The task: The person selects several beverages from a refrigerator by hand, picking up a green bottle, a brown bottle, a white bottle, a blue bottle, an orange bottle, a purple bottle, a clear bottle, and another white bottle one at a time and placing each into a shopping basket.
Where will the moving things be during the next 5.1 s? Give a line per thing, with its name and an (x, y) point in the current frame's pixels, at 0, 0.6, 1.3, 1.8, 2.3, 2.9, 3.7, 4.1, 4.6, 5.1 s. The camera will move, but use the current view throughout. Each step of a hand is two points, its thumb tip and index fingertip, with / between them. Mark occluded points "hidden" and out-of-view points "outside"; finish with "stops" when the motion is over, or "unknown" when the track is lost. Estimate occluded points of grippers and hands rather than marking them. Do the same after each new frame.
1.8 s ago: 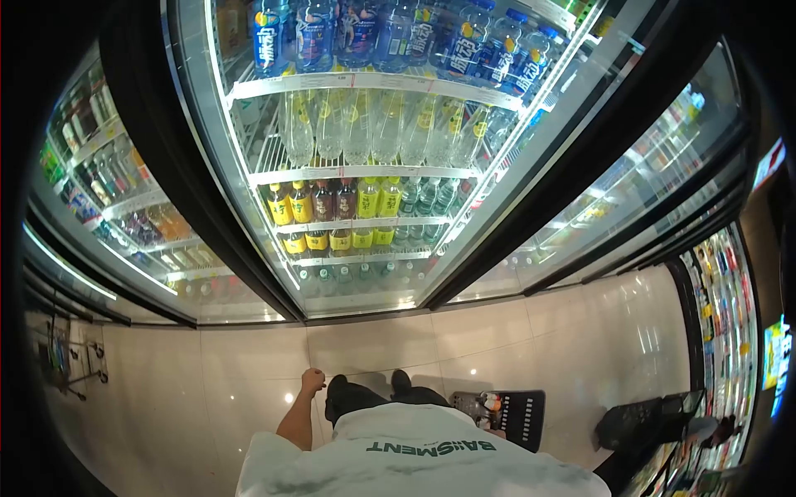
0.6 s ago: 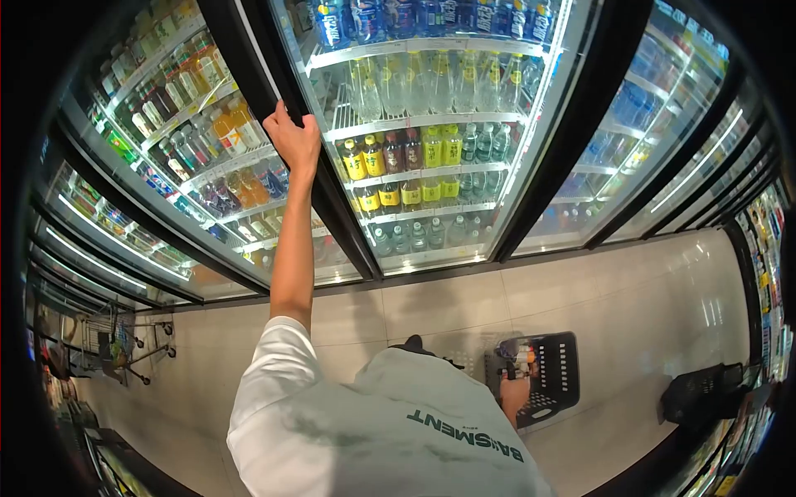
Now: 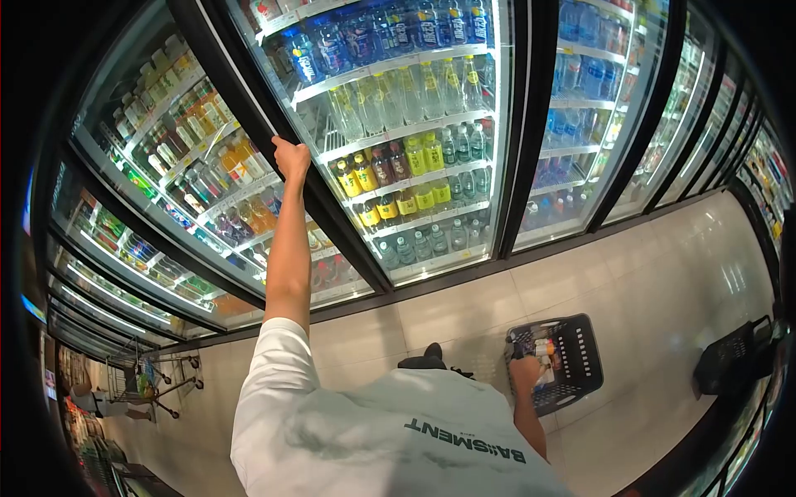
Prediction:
glass refrigerator door with black frame: (404, 149) (414, 168) (558, 141) (597, 147) (586, 142) (441, 106) (402, 164) stops
blue drink bottle with blue cap: (331, 47) (331, 47) (331, 47) (329, 42) (330, 40) (280, 238) (365, 287) (551, 322) (535, 386) (523, 361)
left hand: (296, 145)/(278, 138) (307, 207)/(289, 198) (356, 288)/(406, 268) (346, 47)/(309, 44) (334, 49)/(303, 41) (300, 254)/(280, 225) (369, 312)/(368, 270) (364, 317)/(365, 295) (362, 343)/(360, 324) (338, 231)/(325, 214)
right hand: (517, 362)/(522, 365) (513, 358)/(523, 358) (390, 310)/(453, 258) (413, 272)/(503, 296) (379, 262)/(463, 273) (322, 236)/(334, 215) (389, 287)/(407, 290) (556, 334)/(566, 349) (539, 385)/(533, 390) (540, 375)/(536, 376)

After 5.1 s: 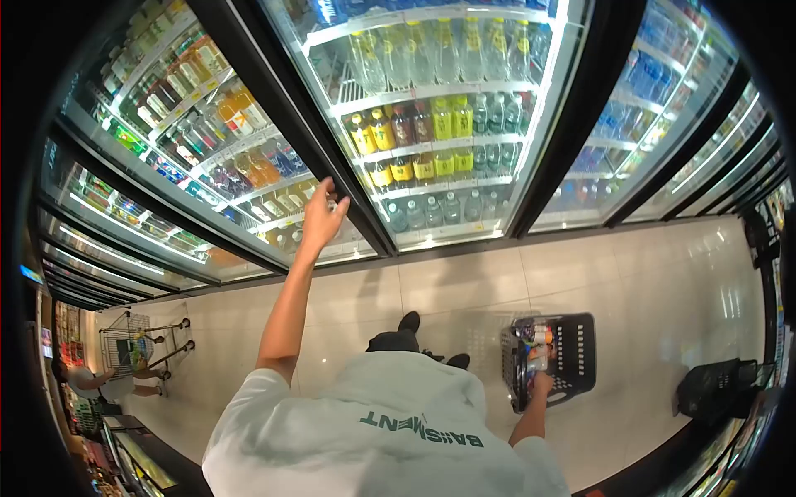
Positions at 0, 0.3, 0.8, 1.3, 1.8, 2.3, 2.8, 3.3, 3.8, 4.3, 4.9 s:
glass refrigerator door with black frame: (429, 124) (427, 105) (441, 101) (587, 121) (630, 157) (623, 121) (513, 91) (433, 110) stops
clear bottle with yellow cap: (368, 62) (368, 62) (368, 62) (368, 62) (380, 62) (392, 68) (297, 232) (309, 261) (384, 282) (554, 338) (526, 382)
left hand: (346, 202)/(332, 180) (336, 137)/(316, 127) (337, 162)/(318, 149) (317, 194)/(324, 196) (376, 60)/(347, 52) (382, 62)/(372, 51) (293, 234)/(293, 219) (313, 263)/(311, 247) (385, 289)/(385, 237) (402, 327)/(406, 301) (396, 359)/(397, 335)
right hand: (538, 372)/(533, 373) (558, 371)/(554, 373) (506, 292)/(508, 289) (428, 256)/(435, 234) (404, 304)/(445, 281) (375, 277)/(421, 258) (324, 195)/(332, 189) (312, 203)/(322, 193) (379, 276)/(395, 276) (549, 343)/(560, 348) (525, 389)/(525, 395)

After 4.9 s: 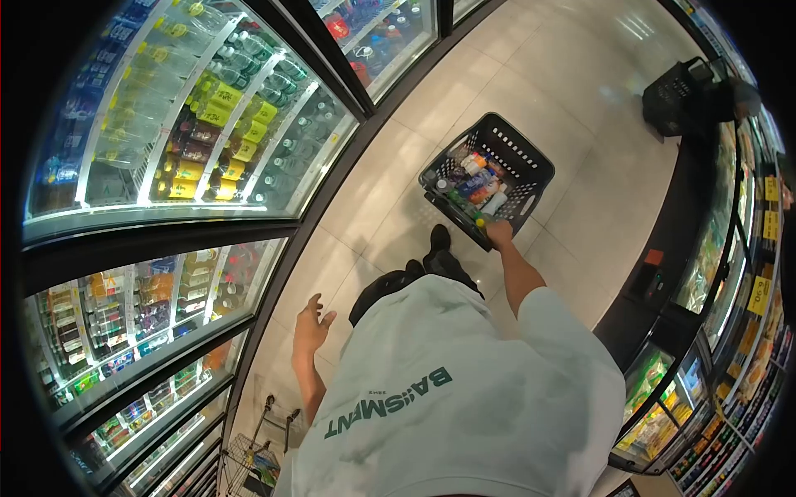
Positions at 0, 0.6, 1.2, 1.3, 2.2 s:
clear bottle with yellow cap: (486, 216) (487, 186) stops
black wheeled shopping basket: (486, 179) (491, 178) (476, 178) (474, 176) (481, 152)
left hand: (335, 312)/(319, 293) (444, 226)/(455, 209) (486, 235)/(484, 226) (481, 232)/(478, 223) (524, 195)/(520, 189)
right hand: (489, 224)/(496, 227) (462, 237)/(474, 232) (507, 236)/(514, 231) (503, 232)/(509, 227) (545, 184)/(545, 178)

